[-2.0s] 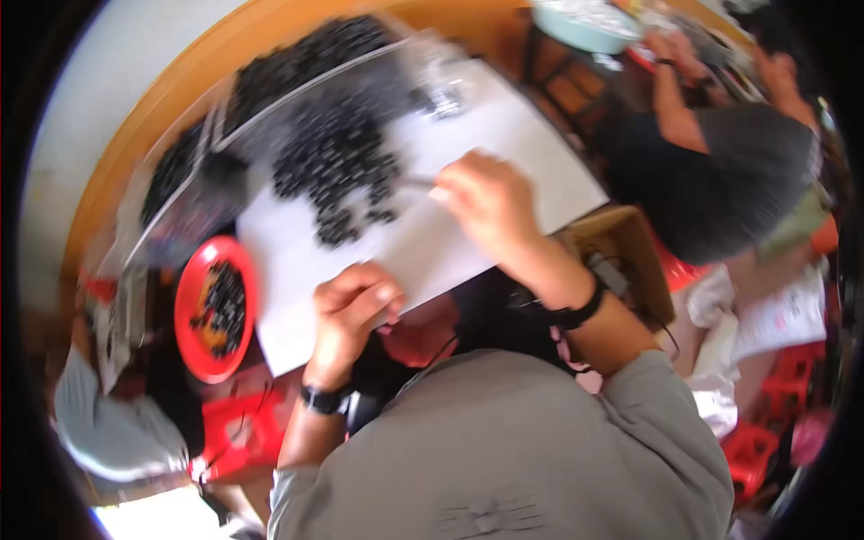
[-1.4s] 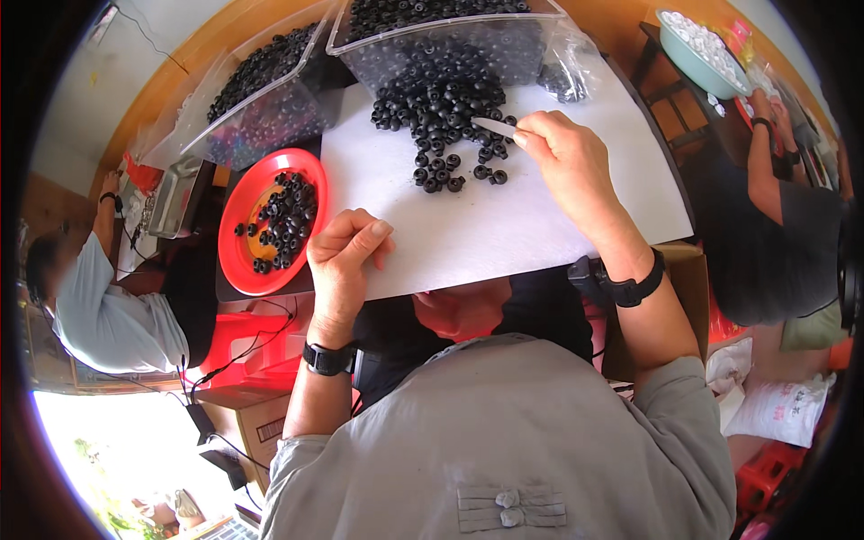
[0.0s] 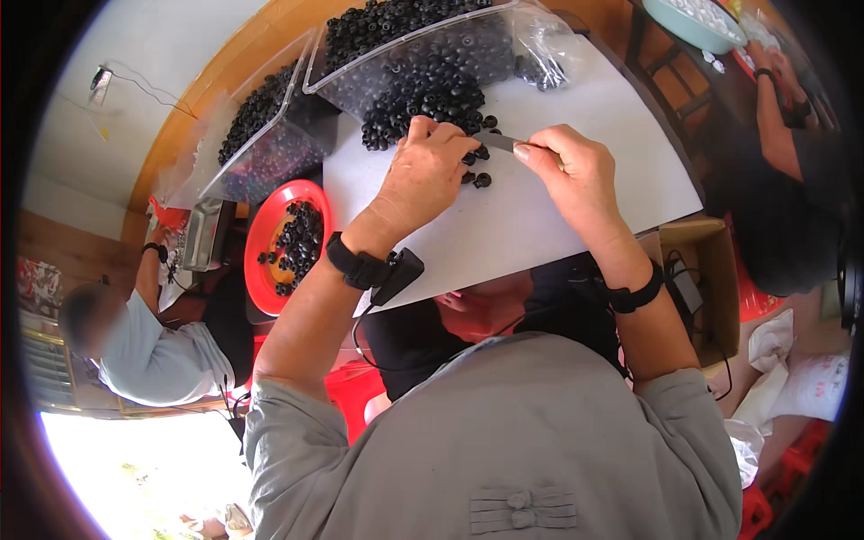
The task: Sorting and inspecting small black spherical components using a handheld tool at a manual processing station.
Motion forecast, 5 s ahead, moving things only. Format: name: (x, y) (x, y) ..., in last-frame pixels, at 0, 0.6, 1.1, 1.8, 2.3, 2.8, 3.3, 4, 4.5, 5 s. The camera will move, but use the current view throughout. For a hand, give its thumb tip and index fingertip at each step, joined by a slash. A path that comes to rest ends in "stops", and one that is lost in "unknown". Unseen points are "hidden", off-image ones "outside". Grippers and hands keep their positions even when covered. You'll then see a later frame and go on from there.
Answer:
small knife with pale yellow handle: (532, 150) (530, 153) (530, 153) (531, 152) (526, 158) (535, 167) (536, 164) (541, 160) (542, 166) (556, 175)
left hand: (457, 164)/(472, 140) (430, 157)/(439, 155) (434, 157)/(441, 153) (430, 158)/(433, 154) (432, 159)/(432, 155) (425, 154)/(424, 150) (446, 222)/(447, 218) (456, 225)/(453, 220) (464, 226)/(458, 225) (467, 224)/(462, 222)
right hand: (521, 148)/(532, 154) (522, 152)/(534, 153) (519, 149)/(534, 156) (521, 149)/(536, 156) (517, 155)/(534, 161) (522, 169)/(536, 165) (527, 167)/(541, 163) (535, 164)/(546, 160) (554, 161)/(560, 148) (617, 68)/(627, 62)

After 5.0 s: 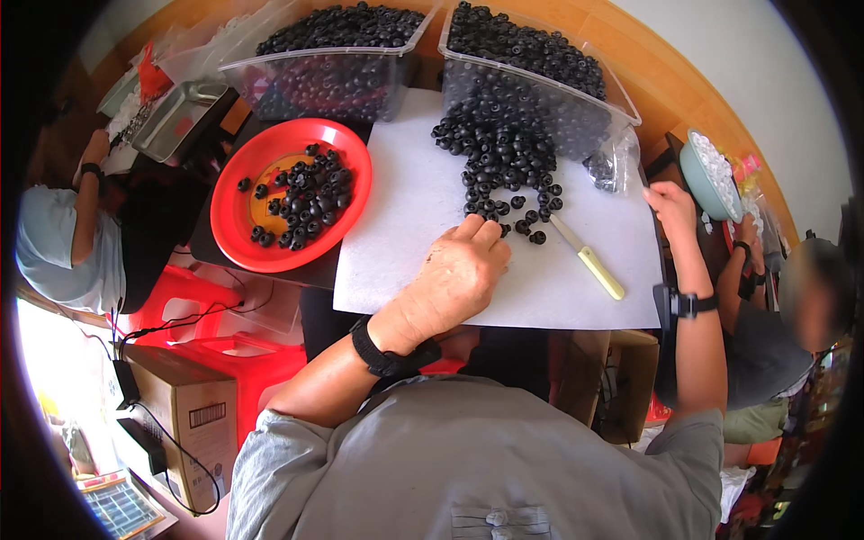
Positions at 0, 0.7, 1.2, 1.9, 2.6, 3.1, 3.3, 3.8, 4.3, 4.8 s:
clear plastic bag of black parts: (614, 158) (627, 153) (627, 149) (625, 139) (645, 148) (636, 150) (628, 146) (625, 143) stops
left hand: (497, 264)/(497, 261) (484, 264)/(489, 259) (496, 255)/(506, 245) (577, 175)/(568, 174) (592, 179)/(611, 174) (598, 188)/(613, 175) (588, 189)/(580, 175) (582, 187)/(579, 179) (576, 185)/(574, 182) (570, 177)/(568, 173)
right hand: (642, 194)/(648, 192) (651, 155)/(653, 160) (636, 171)/(651, 163) (612, 175)/(619, 161) (642, 187)/(640, 191) (619, 199)/(613, 185) (612, 208)/(604, 200) (609, 184)/(610, 189) (596, 192)/(600, 183) (601, 178)/(599, 170)

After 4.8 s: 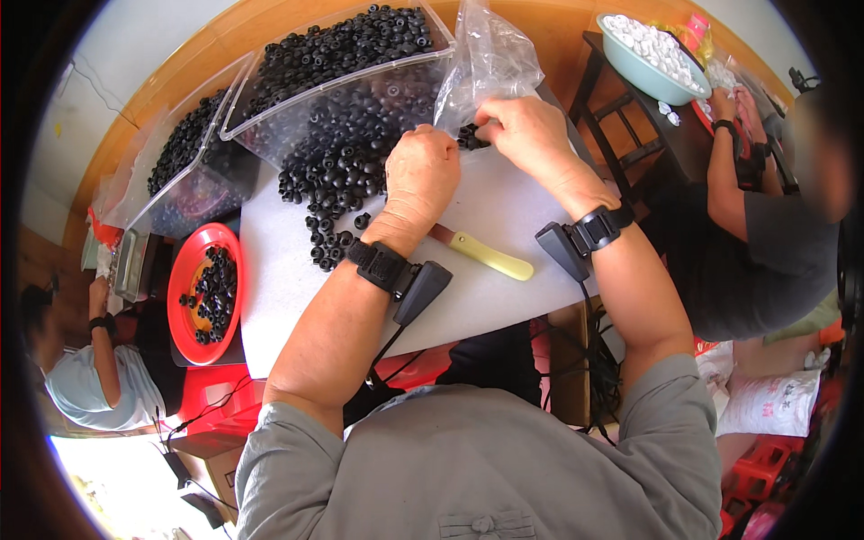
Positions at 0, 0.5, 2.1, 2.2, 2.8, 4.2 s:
clear plastic bag of black parts: (489, 76) (489, 77) (486, 74) (488, 74) (490, 90) (486, 103)
small black spherical component: hidden (461, 144) (456, 137) (458, 137) (390, 91) (263, 174)
left hand: (449, 149)/(448, 144) (440, 156)/(449, 133) (465, 152)/(455, 131) (465, 152)/(453, 132) (399, 100)/(380, 89) (271, 185)/(256, 173)
right hand: (487, 130)/(483, 123) (476, 145)/(470, 138) (477, 112)/(472, 112) (476, 116)/(471, 115) (491, 116)/(485, 113) (481, 131)/(483, 125)

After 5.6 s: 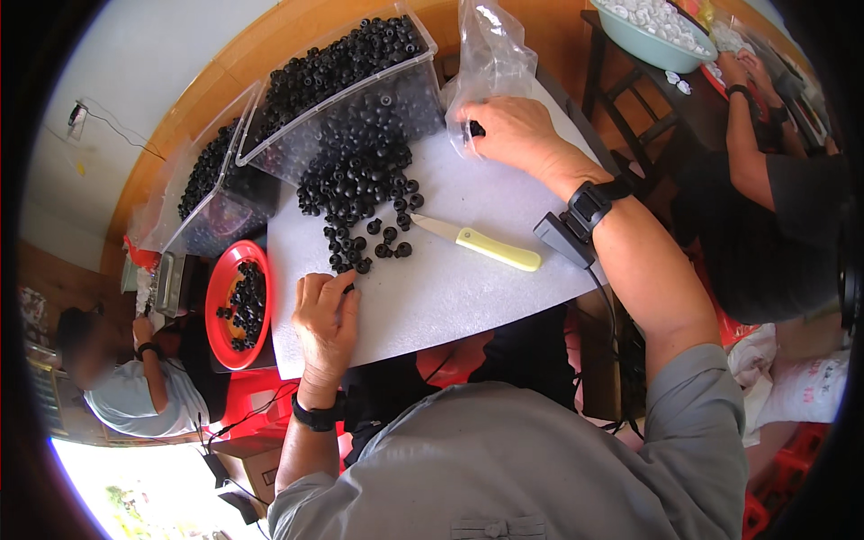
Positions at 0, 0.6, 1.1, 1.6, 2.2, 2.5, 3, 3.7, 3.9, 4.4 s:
clear plastic bag of black parts: (491, 78) (499, 67) (478, 67) (487, 64) (488, 65) (487, 62) (481, 65) stops
left hand: (351, 297)/(350, 276) (438, 177)/(467, 140) (437, 178)/(449, 150) (449, 178)/(461, 148) (454, 174)/(461, 143) (452, 176)/(458, 146) stops
right hand: (478, 138)/(468, 123) (481, 131)/(468, 130) (490, 131)/(476, 128) (497, 124)/(485, 116) (485, 126)/(472, 117) (494, 125)/(481, 122) (483, 120)/(470, 120) (477, 127)/(468, 123) (479, 130)/(471, 124) (474, 135)/(471, 129)

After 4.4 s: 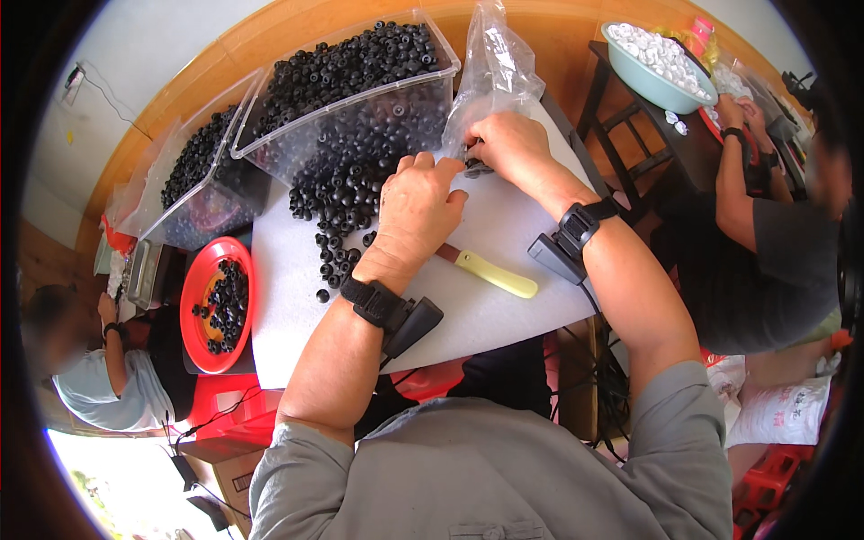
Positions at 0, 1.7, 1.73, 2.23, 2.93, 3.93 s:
left hand: (456, 194)/(458, 166) (410, 167)/(422, 144) (408, 165)/(421, 142) (411, 155)/(416, 140) (331, 190)/(336, 175) (314, 292)/(310, 275)
right hand: (475, 153)/(472, 147) (471, 194)/(477, 183) (467, 202)/(475, 190) (445, 269)/(461, 265) (441, 283)/(457, 278) (442, 252)/(434, 253)

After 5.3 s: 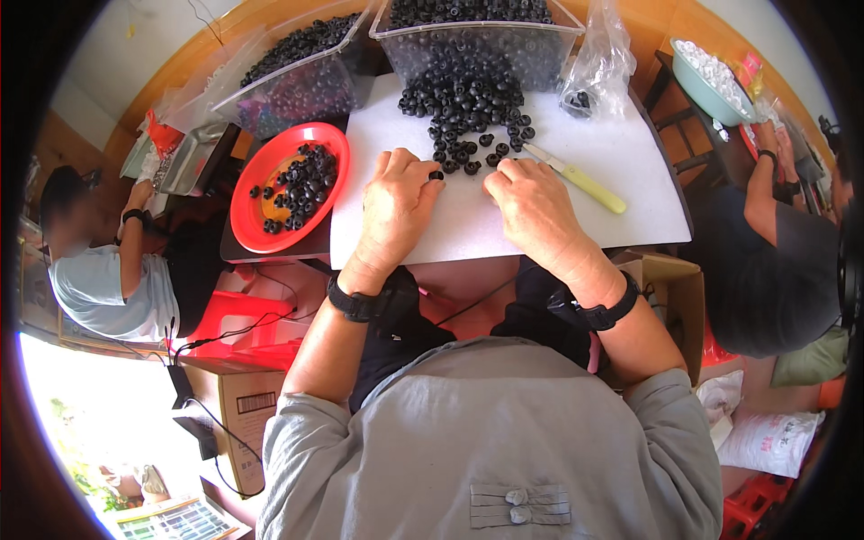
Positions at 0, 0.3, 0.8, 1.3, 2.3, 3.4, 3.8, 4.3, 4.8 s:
small black spherical component: (436, 175) (457, 176) (468, 178) (463, 177) (454, 175) (458, 178) (458, 178) (461, 180) (453, 176)
left hand: (435, 183)/(436, 165) (457, 187)/(462, 167) (469, 186)/(470, 177) (457, 179)/(463, 179) (447, 178)/(459, 169) (451, 181)/(460, 171) (451, 183)/(459, 174) (453, 187)/(460, 175) (447, 181)/(455, 169)
right hand: (501, 198)/(496, 191) (504, 197)/(498, 190) (489, 167)/(486, 158) (465, 180)/(458, 166) (554, 172)/(550, 167) (549, 172)/(557, 168) (535, 179)/(539, 177) (543, 183)/(553, 177) (536, 192)/(543, 186)

